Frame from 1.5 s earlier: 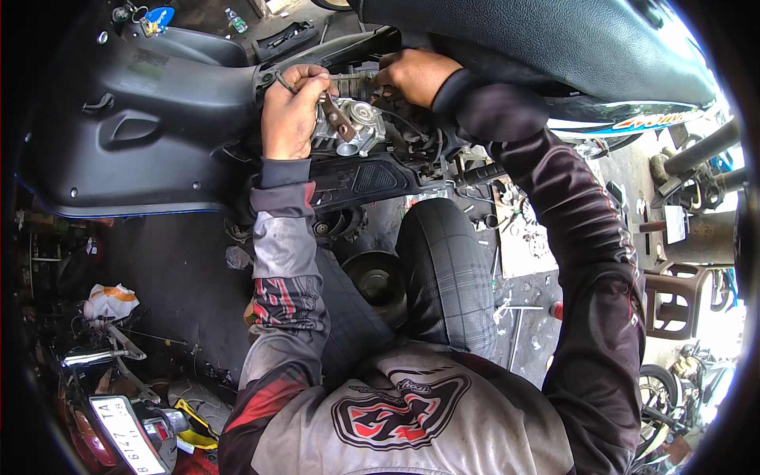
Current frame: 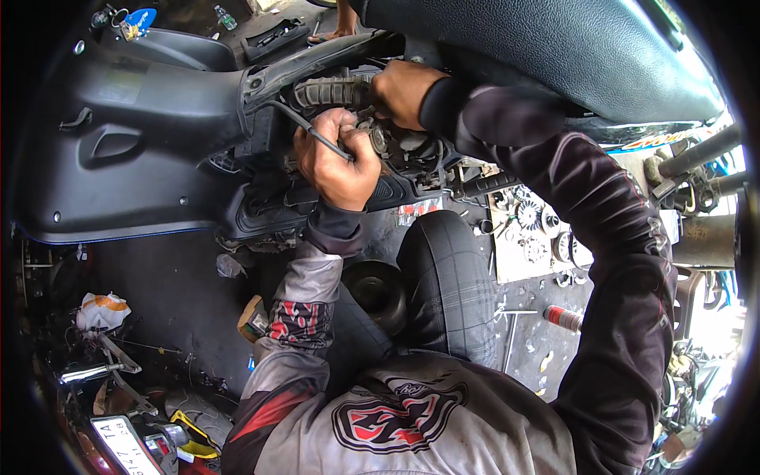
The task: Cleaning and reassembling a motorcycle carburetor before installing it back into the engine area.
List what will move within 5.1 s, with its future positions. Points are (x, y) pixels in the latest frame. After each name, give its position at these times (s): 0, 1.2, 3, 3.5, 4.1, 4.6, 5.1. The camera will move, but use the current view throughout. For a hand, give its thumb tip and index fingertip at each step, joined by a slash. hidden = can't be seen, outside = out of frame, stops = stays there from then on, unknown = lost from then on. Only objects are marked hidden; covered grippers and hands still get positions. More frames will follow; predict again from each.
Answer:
silver metal carburetor: (366, 139) (347, 139) (360, 144) (354, 139) (360, 146) (361, 141) (367, 143)
thin black hose: (304, 123) (287, 168) (256, 178) (258, 180) (258, 188) (267, 185) (272, 182)
left hand: (350, 129)/(351, 118) (346, 142)/(336, 129) (384, 148)/(346, 124) (373, 136)/(349, 122) (369, 141)/(371, 131) (377, 144)/(364, 134) (388, 151)/(366, 133)
right hand: (384, 113)/(386, 104) (384, 104)/(379, 100) (412, 109)/(392, 99) (416, 95)/(397, 84) (419, 97)/(399, 94) (427, 97)/(402, 98) (428, 98)/(398, 99)

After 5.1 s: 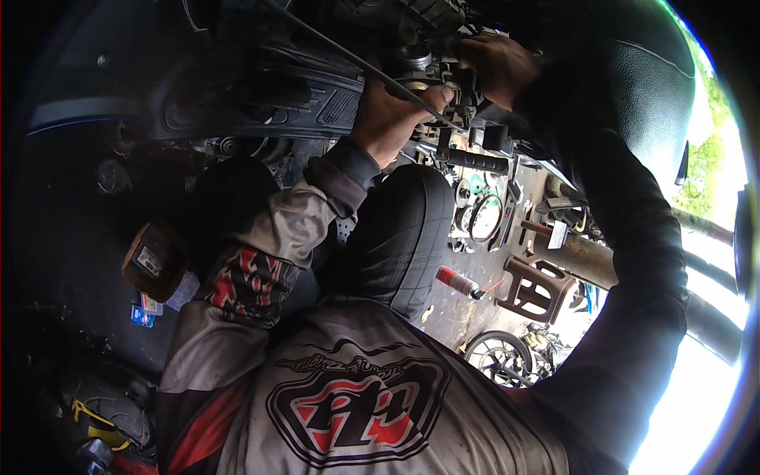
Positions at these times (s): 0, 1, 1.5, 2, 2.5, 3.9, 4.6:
silver metal carburetor: (418, 71) (415, 71) (420, 49) (430, 30) (420, 21) (450, 42) (452, 37)
thin black hose: (356, 59) (341, 43) (443, 24) (443, 24) (482, 0) outside outside
left hand: (449, 95)/(412, 59) (424, 59)/(428, 53) (414, 9)/(425, 37) (422, 19)/(408, 39) outside (402, 24)/(445, 0) (399, 27)/outside
right hand: (476, 63)/(448, 46) (454, 47)/(436, 31) (426, 106)/(456, 79) (384, 63)/(462, 41) (398, 38)/(443, 40) (440, 55)/(439, 65) (451, 55)/(431, 65)

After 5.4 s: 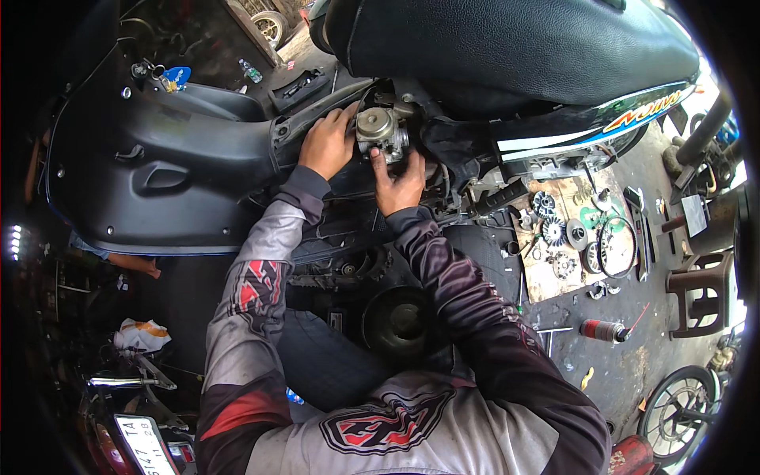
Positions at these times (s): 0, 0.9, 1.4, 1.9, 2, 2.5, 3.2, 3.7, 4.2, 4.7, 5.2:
silver metal carburetor: (380, 132) (385, 118) (388, 120) (388, 114) (392, 114) (391, 113) (390, 113) (392, 111) (384, 106) (384, 109) (385, 99)
left hand: (352, 132)/(357, 103) (375, 138)/(362, 138) (377, 132)/(370, 137) (383, 127)/(373, 138) (384, 127)/(375, 138) (383, 141)/(378, 137) (380, 137)/(372, 134) (381, 137)/(375, 134) (361, 127)/(367, 134) (381, 116)/(376, 135) (387, 109)/(373, 135)
right hand: (377, 152)/(407, 147) (384, 138)/(393, 141) (389, 135)/(396, 139) (391, 131)/(391, 136) (392, 130)/(390, 136) (386, 122)/(394, 142) (385, 122)/(398, 155) (392, 123)/(400, 138) (380, 95)/(378, 118) (392, 99)/(380, 114) (389, 92)/(381, 113)

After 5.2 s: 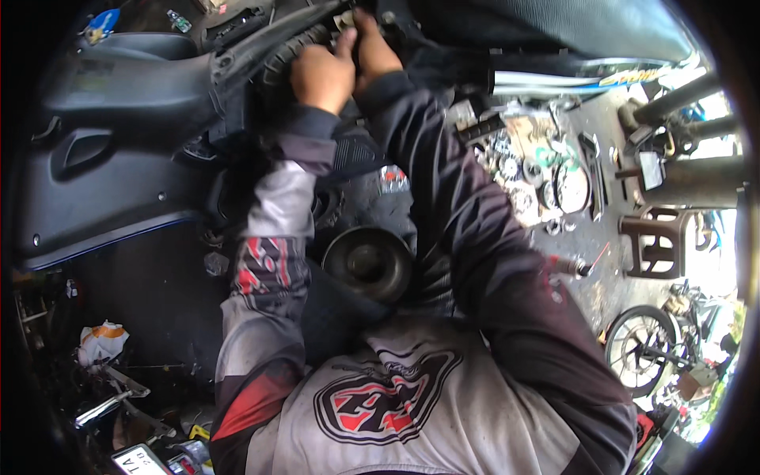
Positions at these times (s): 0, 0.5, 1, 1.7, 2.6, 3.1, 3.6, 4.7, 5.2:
silver metal carburetor: (349, 26) (353, 41) (343, 43) (355, 46) (354, 38) (355, 48) stops
green-handled screwdriver: hidden hidden hidden hidden hidden hidden (479, 244) (434, 178) (418, 153)
left hand: (352, 36)/(332, 65) (336, 52)/(330, 71) (340, 60)/(321, 71) (362, 57)/(345, 19) (363, 48)/(348, 13) (364, 94)/(368, 87) (365, 64)/(359, 73) (386, 68)/(379, 78) (374, 74)/(384, 75)
right hand: (357, 18)/(339, 42) (356, 54)/(349, 55) (342, 56)/(347, 57) (363, 68)/(349, 66) (360, 61)/(347, 62) (438, 139)/(425, 136) (492, 268)/(489, 268) (444, 211)/(451, 185) (421, 181)/(426, 161)

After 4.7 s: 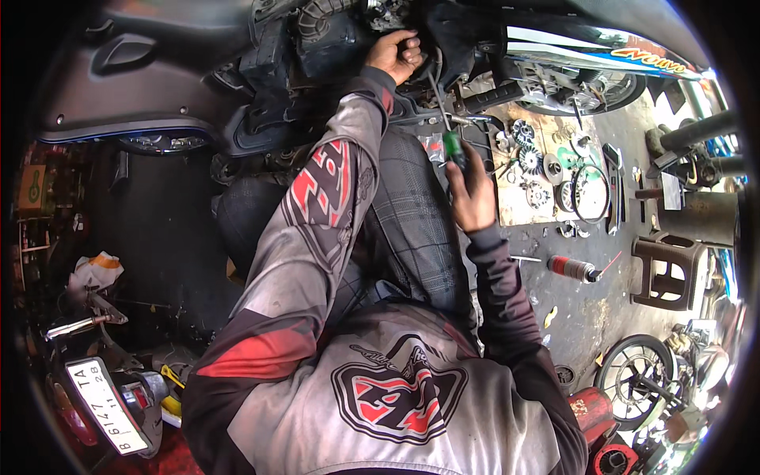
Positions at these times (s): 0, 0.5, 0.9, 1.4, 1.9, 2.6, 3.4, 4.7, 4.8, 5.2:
green-handled screwdriver: (450, 138) (438, 111) (421, 84) (412, 83) (410, 87) (405, 86) (408, 87) (403, 86) (404, 84) (411, 85)
left hand: (417, 31)/(409, 38) (405, 35)/(415, 38) (404, 35)/(415, 32) (407, 38)/(415, 32) (407, 46)/(408, 35) (406, 44)/(408, 35) (404, 44)/(407, 35) (405, 43)/(407, 33) (406, 43)/(409, 33) (399, 38)/(401, 34)
right hand: (456, 166)/(466, 144) (435, 133)/(444, 118) (420, 98)/(425, 86) (415, 96)/(415, 86) (412, 100)/(415, 88) (415, 99)/(403, 91) (408, 101)/(414, 90) (401, 111)/(397, 108) (398, 113)/(403, 105) (411, 110)/(418, 97)

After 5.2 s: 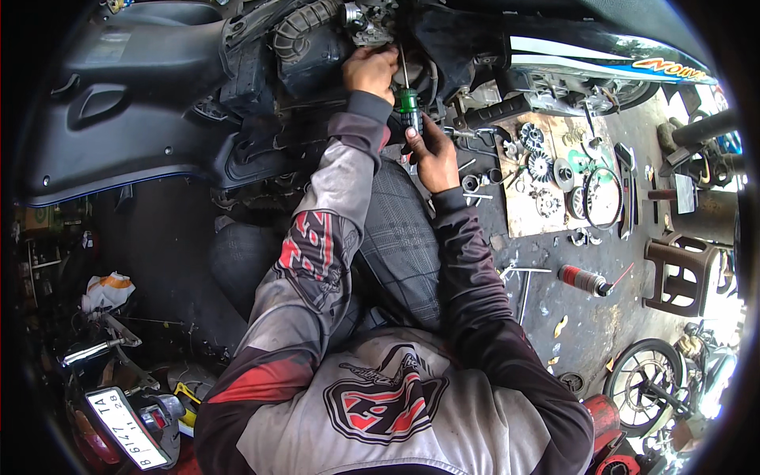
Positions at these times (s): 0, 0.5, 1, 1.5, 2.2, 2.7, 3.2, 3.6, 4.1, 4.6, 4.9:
green-handled screwdriver: (407, 97) (413, 102) (415, 109) (422, 104) (406, 102) (411, 102) (401, 93) (402, 97) (395, 97) (404, 93) (397, 93)
left hand: (390, 47)/(392, 42) (404, 50)/(408, 51) (401, 60)/(407, 47) (405, 48)/(420, 47) (393, 51)/(398, 46) (407, 68)/(396, 57) (401, 66)/(393, 54) (413, 92)/(393, 75) (410, 100)/(402, 85) (412, 95)/(400, 76) (410, 95)/(394, 76)
right hand: (408, 129)/(416, 112) (405, 124)/(419, 104) (409, 128)/(420, 106) (417, 126)/(429, 103) (393, 127)/(401, 123) (399, 138)/(414, 124) (394, 143)/(409, 125) (393, 139)/(414, 121) (388, 139)/(415, 122) (388, 141)/(404, 129) (389, 140)/(407, 129)

